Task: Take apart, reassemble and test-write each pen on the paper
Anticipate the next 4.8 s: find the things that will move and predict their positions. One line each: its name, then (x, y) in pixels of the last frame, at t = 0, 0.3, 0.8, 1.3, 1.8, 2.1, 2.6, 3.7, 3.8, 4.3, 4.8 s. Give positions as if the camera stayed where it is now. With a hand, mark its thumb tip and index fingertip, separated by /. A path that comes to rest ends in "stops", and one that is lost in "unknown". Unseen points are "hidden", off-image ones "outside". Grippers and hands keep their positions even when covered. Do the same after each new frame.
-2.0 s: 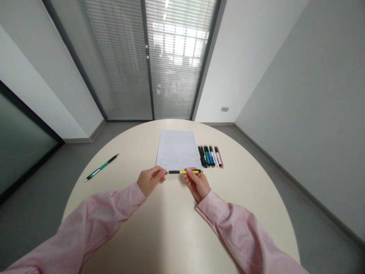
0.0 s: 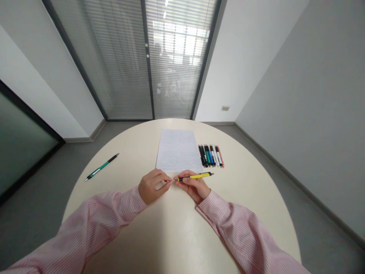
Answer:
yellow and black pen: (194, 177) (194, 177) (204, 174) (202, 174) (200, 174) (204, 171) (201, 170) (181, 178) stops
thin ink refill: hidden hidden (188, 173) (188, 173) (179, 174) (167, 173) (172, 179) stops
small pen spring: (173, 180) (173, 181) (169, 175) stops
left hand: (170, 181)/(171, 182) (170, 182)/(172, 182) (165, 178)/(164, 180) (168, 178)/(165, 181) (165, 177)/(166, 176) (164, 179)/(166, 178) (170, 194)/(175, 192) (172, 202)/(178, 200) (172, 202)/(178, 200) (168, 207)/(163, 210) (166, 212)/(163, 214)
right hand: (183, 180)/(181, 176) (183, 181)/(182, 178) (192, 174)/(193, 172) (190, 175)/(191, 173) (191, 175)/(191, 172) (194, 168)/(196, 166) (196, 167)/(193, 165) (184, 180)/(176, 175) (184, 180)/(175, 175) (176, 213)/(178, 214) (177, 219)/(176, 219)

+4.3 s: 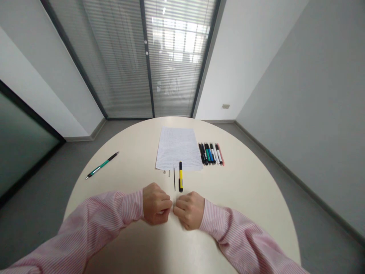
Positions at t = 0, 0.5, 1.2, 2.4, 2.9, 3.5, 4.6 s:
yellow and black pen: (181, 177) (181, 177) (182, 177) (191, 179) (187, 181) (183, 184) (182, 184)
thin ink refill: (175, 179) (175, 179) (175, 179) (174, 185) (159, 159) (163, 164) (173, 175)
left hand: (168, 207)/(164, 210) (167, 213)/(164, 215) (166, 212)/(162, 215) (175, 192)/(177, 191) (156, 159)/(157, 159) (159, 162)/(160, 161) (168, 170)/(167, 169)
right hand: (177, 214)/(179, 214) (178, 219)/(177, 219) (180, 180)/(179, 183) (191, 184)/(188, 179) (190, 188)/(186, 184) (187, 191)/(183, 186) (187, 191)/(182, 186)

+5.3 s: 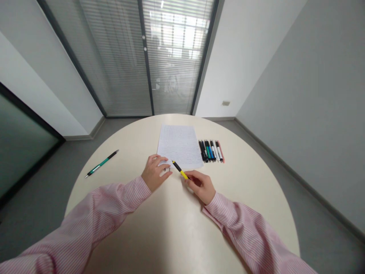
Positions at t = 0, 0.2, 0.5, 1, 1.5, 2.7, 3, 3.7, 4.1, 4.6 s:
small pen spring: (169, 170) (169, 170) (171, 170) (167, 161) (167, 161) (168, 163) (169, 164) hidden hidden hidden
left hand: (172, 171)/(171, 166) (172, 172)/(171, 169) (172, 170)/(171, 170) (163, 159)/(163, 155) (164, 160)/(164, 157) (167, 164)/(164, 155) (168, 165)/(165, 157) (166, 169)/(167, 165) stops

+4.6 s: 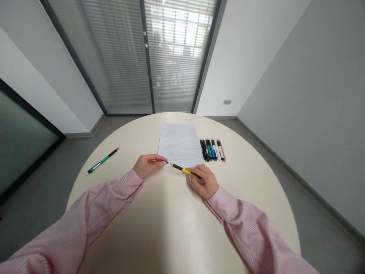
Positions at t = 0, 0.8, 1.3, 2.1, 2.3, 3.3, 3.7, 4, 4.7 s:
yellow and black pen: (186, 171) (185, 170) (185, 170) (185, 171) (185, 172) (184, 171) (184, 171) (183, 170) (198, 166)
small metal pen tip cone: (168, 162) (169, 167) (169, 167) (169, 168) (169, 168) (168, 166) (168, 166) (167, 167) (186, 177)
left hand: (166, 164)/(166, 161) (167, 168)/(168, 166) (167, 169)/(167, 166) (167, 168)/(167, 165) (167, 168)/(168, 166) (166, 168)/(167, 164) (166, 168)/(167, 164) (166, 167)/(167, 164) (170, 175)/(171, 174)
right hand: (192, 177)/(186, 170) (193, 174)/(190, 171) (191, 174)/(190, 168) (190, 173)/(188, 171) (189, 175)/(189, 173) (187, 176)/(188, 170) (188, 176)/(189, 169) (189, 173)/(189, 171) (209, 151)/(202, 155)

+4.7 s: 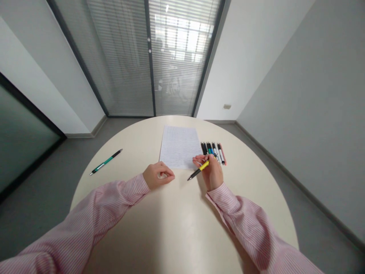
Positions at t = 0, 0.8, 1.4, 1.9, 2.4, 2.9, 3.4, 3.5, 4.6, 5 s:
yellow and black pen: (201, 168) (199, 159) (192, 153) (192, 157) (192, 157) (192, 157) (192, 158) (192, 158) (201, 159) (203, 156)
small metal pen tip cone: (189, 180) (189, 173) (177, 154) hidden hidden hidden hidden hidden (188, 171) hidden
left hand: (173, 177)/(173, 176) (173, 183)/(171, 185) (172, 176)/(176, 172) stops
right hand: (211, 154)/(204, 158) (205, 142)/(200, 153) (187, 149)/(186, 152) (181, 158)/(186, 163) (180, 159)/(185, 163) (182, 159)/(186, 163) (182, 159)/(186, 163) (182, 159)/(186, 163) (212, 143)/(202, 157) (212, 142)/(201, 146)

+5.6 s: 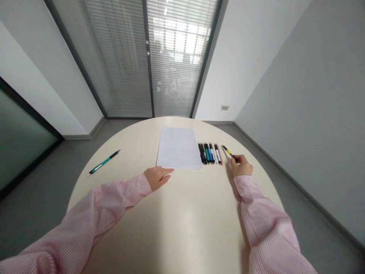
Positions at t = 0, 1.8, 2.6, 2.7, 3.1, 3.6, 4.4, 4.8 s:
yellow and black pen: (230, 154) (222, 152) stops
green and black pen: (104, 162) hidden (185, 161) (189, 164) stops
right hand: (232, 158)/(233, 157) (180, 183)/(183, 186) (188, 165)/(185, 163) (193, 161)/(188, 161) (191, 162)/(187, 163) stops

